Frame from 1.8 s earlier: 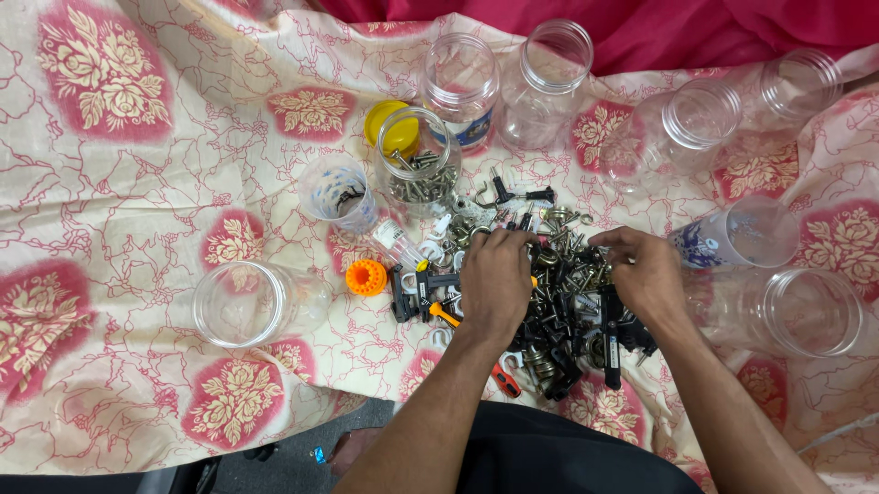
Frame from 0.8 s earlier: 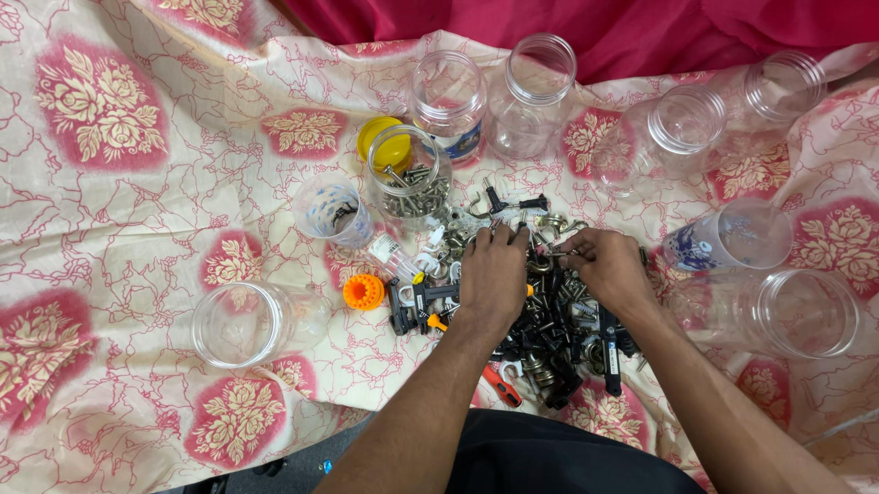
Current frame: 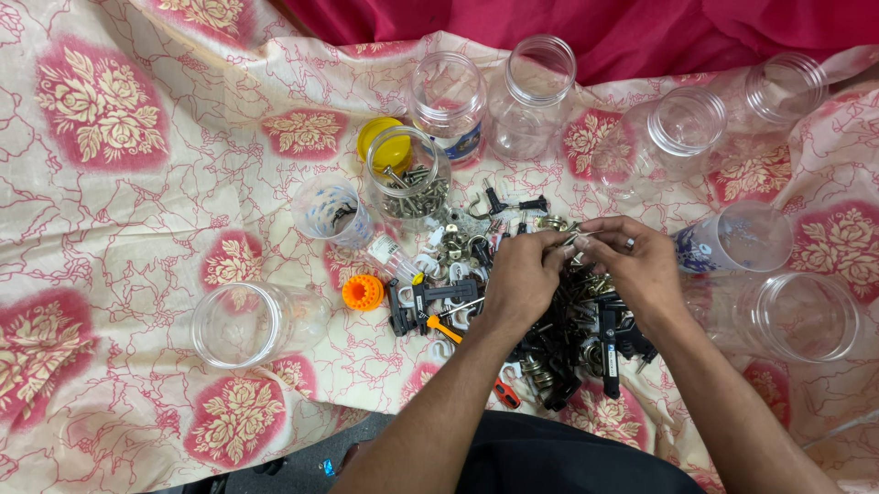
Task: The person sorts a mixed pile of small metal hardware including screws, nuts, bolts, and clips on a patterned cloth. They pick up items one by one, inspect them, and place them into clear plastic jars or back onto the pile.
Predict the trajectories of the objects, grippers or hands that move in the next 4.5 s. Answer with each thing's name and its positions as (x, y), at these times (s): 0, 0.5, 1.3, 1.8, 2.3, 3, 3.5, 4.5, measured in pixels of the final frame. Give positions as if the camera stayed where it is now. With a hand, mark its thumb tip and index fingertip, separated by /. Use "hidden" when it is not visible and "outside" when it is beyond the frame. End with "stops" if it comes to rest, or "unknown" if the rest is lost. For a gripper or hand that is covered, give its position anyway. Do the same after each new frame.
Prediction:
small silver screw: (573, 240) (574, 242) (562, 238) (581, 222) (575, 213) (425, 142) hidden hidden
small silver nut: hidden hidden (549, 237) (557, 226) (542, 215) (407, 149) hidden hidden
left hand: (564, 251)/(567, 240) (563, 251)/(564, 240) (539, 238)/(546, 222) (549, 237)/(556, 196) (546, 225)/(542, 204) (411, 157)/(402, 129) (381, 165)/(375, 131) (540, 308)/(527, 265)
right hand: (585, 242)/(584, 230) (575, 250)/(573, 228) (572, 248)/(570, 237) (588, 234)/(582, 216) (566, 226)/(575, 212) (440, 152)/(427, 127) (416, 155)/(401, 127) (571, 300)/(577, 252)

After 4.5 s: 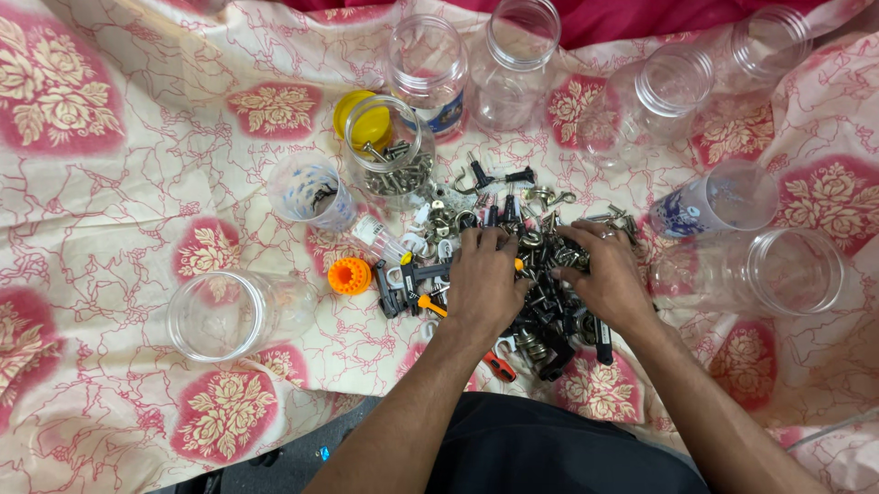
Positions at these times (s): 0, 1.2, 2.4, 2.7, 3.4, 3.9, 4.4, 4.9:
small silver bolt: hidden (581, 247) (585, 222) (587, 222) (558, 224) (547, 220) (536, 236) (530, 228)
left hand: (527, 287)/(512, 244) (558, 263)/(561, 243) (572, 224)/(577, 219) (570, 236)/(577, 214) (550, 236)/(554, 216) (544, 229)/(539, 216) (529, 234)/(528, 235) (515, 218)/(523, 230)
right hand: (557, 277)/(561, 227) (594, 254)/(595, 243) (599, 222)/(597, 218) (612, 220)/(604, 216) (579, 226)/(574, 216) (564, 226)/(559, 221) (533, 260)/(518, 221) (546, 236)/(546, 224)

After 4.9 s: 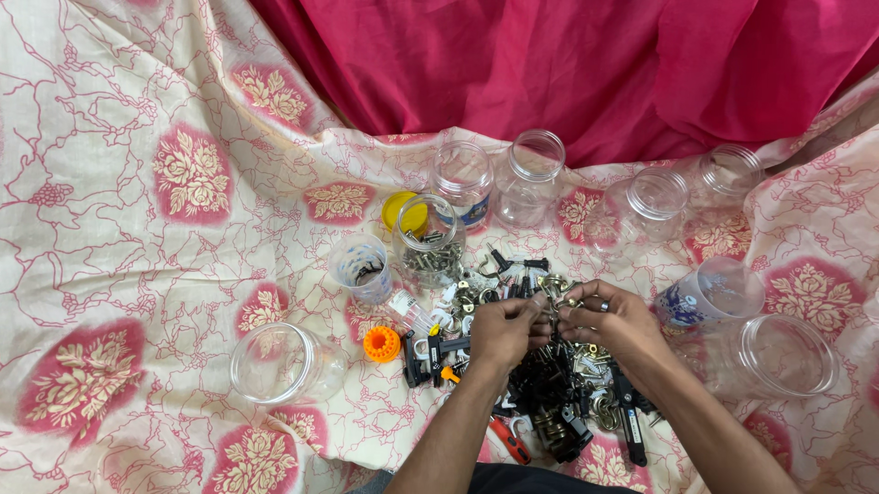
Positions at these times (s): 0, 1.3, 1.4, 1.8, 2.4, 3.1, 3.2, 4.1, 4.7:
left hand: (540, 298)/(547, 310) (543, 288)/(542, 279) (544, 292)/(542, 285) (551, 295)/(553, 291) (545, 309)/(550, 314) (550, 311)/(555, 313) (551, 309)/(557, 311) (551, 309)/(555, 300) (547, 303)/(550, 301)
right hand: (568, 314)/(568, 304) (590, 299)/(569, 285) (589, 293)/(565, 289) (567, 299)/(560, 303) (565, 306)/(563, 298) (568, 304)/(559, 308) (570, 300)/(561, 306) (569, 308)/(564, 313) (560, 317)/(557, 320)

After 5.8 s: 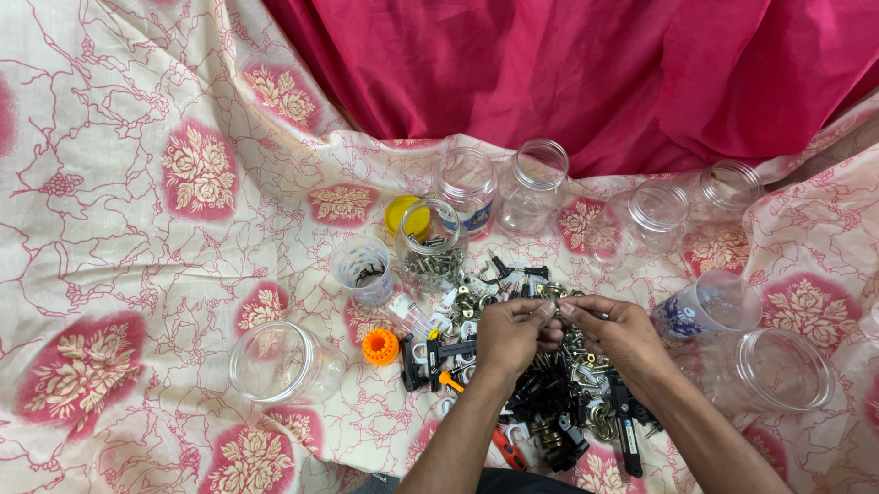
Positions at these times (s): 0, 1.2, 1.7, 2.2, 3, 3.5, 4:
small silver bolt: (558, 307) (574, 302) (577, 317) (568, 312) (558, 306) (552, 304) (541, 286)
left hand: (549, 305)/(554, 307) (562, 310)/(569, 304) (567, 306)/(572, 299) (554, 308)/(554, 299) (550, 314)/(545, 298) (550, 307)/(548, 292) (538, 289)/(537, 275)
right hand: (571, 311)/(559, 308) (584, 303)/(578, 300) (587, 298)/(575, 300) (595, 320)/(576, 297) (589, 310)/(582, 295) (569, 322)/(556, 298) (548, 291)/(543, 278)

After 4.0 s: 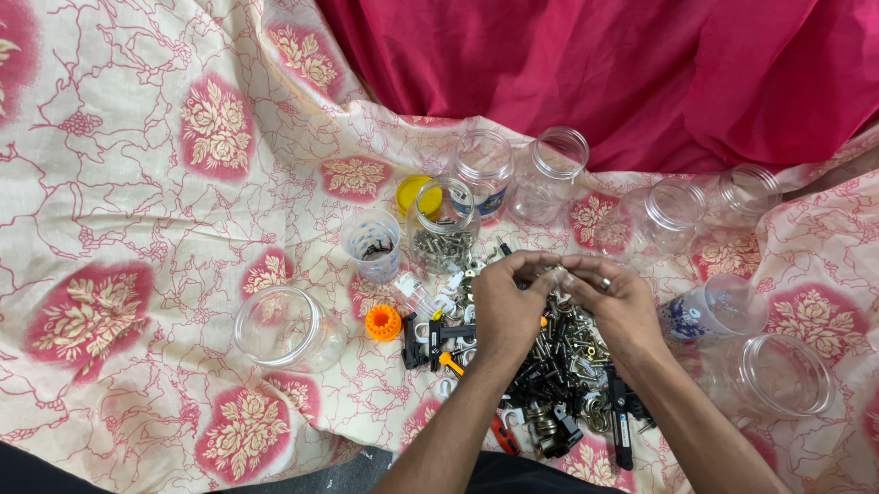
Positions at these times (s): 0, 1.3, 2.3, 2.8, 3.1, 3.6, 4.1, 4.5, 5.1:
small silver bolt: (559, 272) (458, 200) hidden hidden hidden hidden hidden hidden hidden
left hand: (556, 274)/(556, 260) (446, 204)/(448, 187) (463, 213)/(467, 194) (539, 297)/(542, 275) (550, 341)/(542, 305) (549, 336)/(544, 319) (539, 291)/(541, 283) (538, 298)/(547, 284) (542, 306)/(549, 294)
right hand: (565, 278)/(560, 264) (470, 208)/(459, 188) (479, 209)/(473, 190) (607, 299)/(597, 275) (570, 349)/(579, 306) (585, 340)/(580, 308) (564, 305)/(570, 290) (568, 308)/(562, 289) (579, 306)/(580, 301)

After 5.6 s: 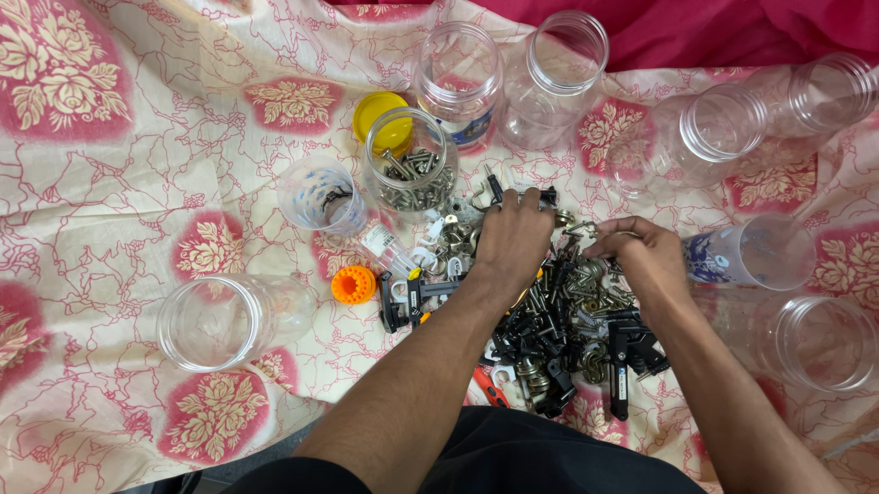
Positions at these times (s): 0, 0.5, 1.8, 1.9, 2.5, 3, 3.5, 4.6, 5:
small metal screw with nut: (591, 248) (599, 238) (587, 224) (585, 236) (593, 228) (595, 229) (603, 222) (605, 215) (594, 205)
left hand: (532, 245)/(535, 226) (561, 206)/(546, 212) (567, 224)/(575, 214) (568, 229)/(573, 223) (589, 234)/(586, 217) (592, 234)/(588, 219) (602, 239)/(598, 218) (591, 223)/(592, 208) (581, 219)/(584, 200)
right hand: (608, 246)/(598, 231) (608, 214)/(601, 219) (602, 227)/(586, 218) (611, 247)/(588, 225) (612, 249)/(611, 213) (606, 243)/(610, 213) (610, 237)/(608, 217) (610, 240)/(614, 202) (610, 230)/(608, 198)

